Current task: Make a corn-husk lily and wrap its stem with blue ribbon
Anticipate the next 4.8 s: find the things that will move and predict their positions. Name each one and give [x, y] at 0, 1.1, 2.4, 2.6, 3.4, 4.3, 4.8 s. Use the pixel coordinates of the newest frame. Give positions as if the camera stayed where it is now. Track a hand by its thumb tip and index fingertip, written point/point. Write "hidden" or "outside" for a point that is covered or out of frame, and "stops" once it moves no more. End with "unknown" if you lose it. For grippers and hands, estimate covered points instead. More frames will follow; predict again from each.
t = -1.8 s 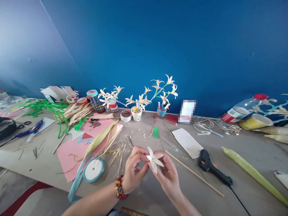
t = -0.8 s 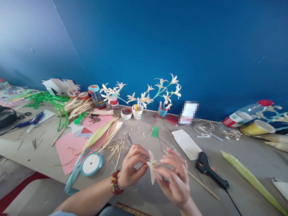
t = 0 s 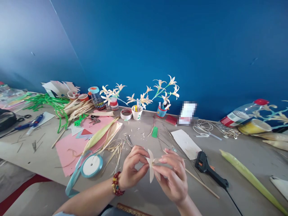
white corn-husk lily: [151, 164] [155, 170] [152, 168] [152, 167] [152, 167] [153, 167] [148, 152]
left hand: [148, 163]/[147, 167] [152, 169]/[154, 168] [148, 162]/[150, 164] [148, 161]/[150, 163] [149, 162]/[150, 164] [149, 161]/[151, 163] [148, 157]/[148, 158]
right hand: [159, 166]/[154, 168] [162, 166]/[159, 164] [160, 164]/[158, 165] [153, 169]/[157, 170] [157, 167]/[156, 165] [156, 166]/[155, 165] [158, 156]/[154, 156]

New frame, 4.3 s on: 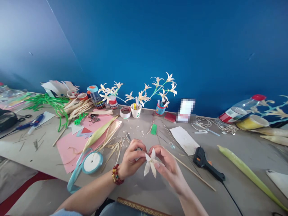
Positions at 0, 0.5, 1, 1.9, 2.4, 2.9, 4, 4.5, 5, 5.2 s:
white corn-husk lily: [151, 161] [146, 148] [146, 147] [145, 144] [147, 145] [146, 144] [109, 152] [79, 152] [78, 150] [88, 148]
roll of light blue ribbon: [92, 162] [92, 162] [92, 162] [92, 162] [92, 162] [92, 162] [92, 162] [87, 170] [116, 178] [138, 169]
left hand: [147, 156]/[149, 159] [146, 152]/[146, 153] [146, 152]/[146, 152] [145, 150]/[145, 151] [146, 151]/[146, 153] [145, 150]/[145, 152] [107, 157]/[112, 153] [79, 159]/[76, 161] [80, 157]/[79, 158] [90, 154]/[90, 153]
right hand: [154, 160]/[153, 160] [156, 151]/[152, 151] [147, 155]/[146, 157] [146, 154]/[144, 156] [148, 154]/[147, 158] [145, 154]/[146, 158] unknown

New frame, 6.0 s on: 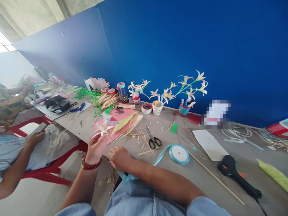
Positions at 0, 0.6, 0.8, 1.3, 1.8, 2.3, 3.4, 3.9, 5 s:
white corn-husk lily: [104, 129] [160, 140] [183, 140] [178, 135] [178, 137] stops
roll of light blue ribbon: [179, 154] [186, 155] [189, 157] [184, 153] [183, 151] [183, 152] [185, 150] [184, 152] [184, 152]
left hand: [108, 135]/[105, 138] [160, 147]/[159, 142] [184, 149]/[182, 148] [179, 143]/[176, 142] [179, 144]/[177, 144] [179, 143]/[177, 144] [179, 143]/[176, 146] [179, 145]/[177, 148] [178, 144]/[176, 146]
right hand: [109, 163]/[109, 158] [192, 147]/[196, 133] [194, 148]/[197, 137] [185, 140]/[187, 135] [183, 139]/[188, 137] [183, 140]/[187, 137] [196, 138]/[194, 136] [185, 141]/[185, 142] [186, 139]/[185, 142]

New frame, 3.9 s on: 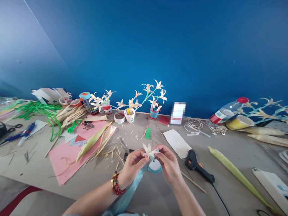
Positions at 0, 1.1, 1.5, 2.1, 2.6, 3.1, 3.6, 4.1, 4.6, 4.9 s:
white corn-husk lily: [149, 151] [148, 150] [148, 150] [148, 150] [148, 150] [144, 146] [144, 145] [147, 148] [143, 145] [145, 146]
left hand: [149, 158]/[148, 161] [149, 157]/[147, 159] [149, 157]/[147, 158] [149, 158]/[148, 160] [149, 157]/[148, 159] [146, 153]/[144, 155] [144, 152]/[143, 155] [146, 154]/[145, 157] [144, 152]/[142, 154] [146, 154]/[144, 156]
right hand: [155, 151]/[155, 151] [156, 148]/[155, 151] [153, 150]/[154, 150] [156, 149]/[157, 151] [154, 150]/[155, 151] [158, 149]/[158, 151] [149, 155]/[148, 155] [148, 155]/[150, 156] [150, 156]/[152, 159] [152, 154]/[152, 155]

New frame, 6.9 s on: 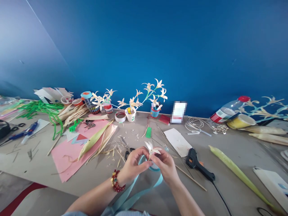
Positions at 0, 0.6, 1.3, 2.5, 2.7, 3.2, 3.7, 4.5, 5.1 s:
white corn-husk lily: [152, 150] [153, 149] [151, 150] [148, 146] [148, 146] [146, 145] [146, 144] [147, 146] [150, 149]
roll of light blue ribbon: [154, 165] [153, 164] [153, 164] [153, 158] stops
black hot glue gun: [196, 164] [196, 164] [196, 164] [198, 162] [202, 161] [197, 166] [162, 165] [163, 169] [162, 172]
left hand: [152, 161]/[150, 161] [150, 157]/[151, 159] [149, 157]/[149, 159] [146, 154]/[146, 155] [147, 154]/[146, 155] [146, 152]/[145, 156] [146, 151]/[145, 154] [147, 154]/[145, 158] [148, 158]/[146, 162]
right hand: [151, 154]/[151, 156] [151, 153]/[152, 156] [151, 154]/[151, 156] [201, 168]/[200, 161] [204, 166]/[204, 161] [190, 170]/[187, 165] [160, 169]/[158, 165] [161, 170]/[159, 166] [163, 173]/[162, 169]

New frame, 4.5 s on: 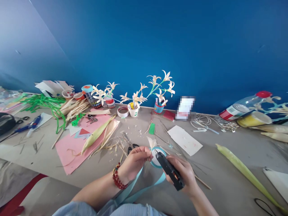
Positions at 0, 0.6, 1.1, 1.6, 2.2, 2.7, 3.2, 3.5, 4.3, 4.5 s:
white corn-husk lily: [152, 145] [154, 148] [155, 148] [155, 148] [132, 132] [125, 128] [134, 131] [136, 132] [145, 137] [148, 141]
roll of light blue ribbon: [157, 157] [157, 157] [157, 157] [157, 157] [157, 157] [157, 157] [157, 157] [157, 160] [155, 165] [154, 161]
black hot glue gun: [170, 170] [168, 173] [169, 175] [169, 175] [195, 158] [199, 157] [201, 160] stops
left hand: [151, 152]/[150, 157] [153, 157]/[150, 161] [153, 157]/[150, 161] [152, 157]/[150, 160] [134, 142]/[131, 148] [127, 137]/[126, 141] [135, 139]/[133, 142] [138, 140]/[136, 143] [145, 145]/[143, 148] [149, 149]/[146, 154]
right hand: [166, 169]/[163, 165] [168, 173]/[166, 168] [170, 176]/[170, 172] [169, 175]/[170, 171] [199, 163]/[196, 156] [206, 164]/[203, 154] [165, 160]/[164, 161] [165, 161]/[164, 161] [154, 151]/[155, 156] [151, 150]/[153, 154]

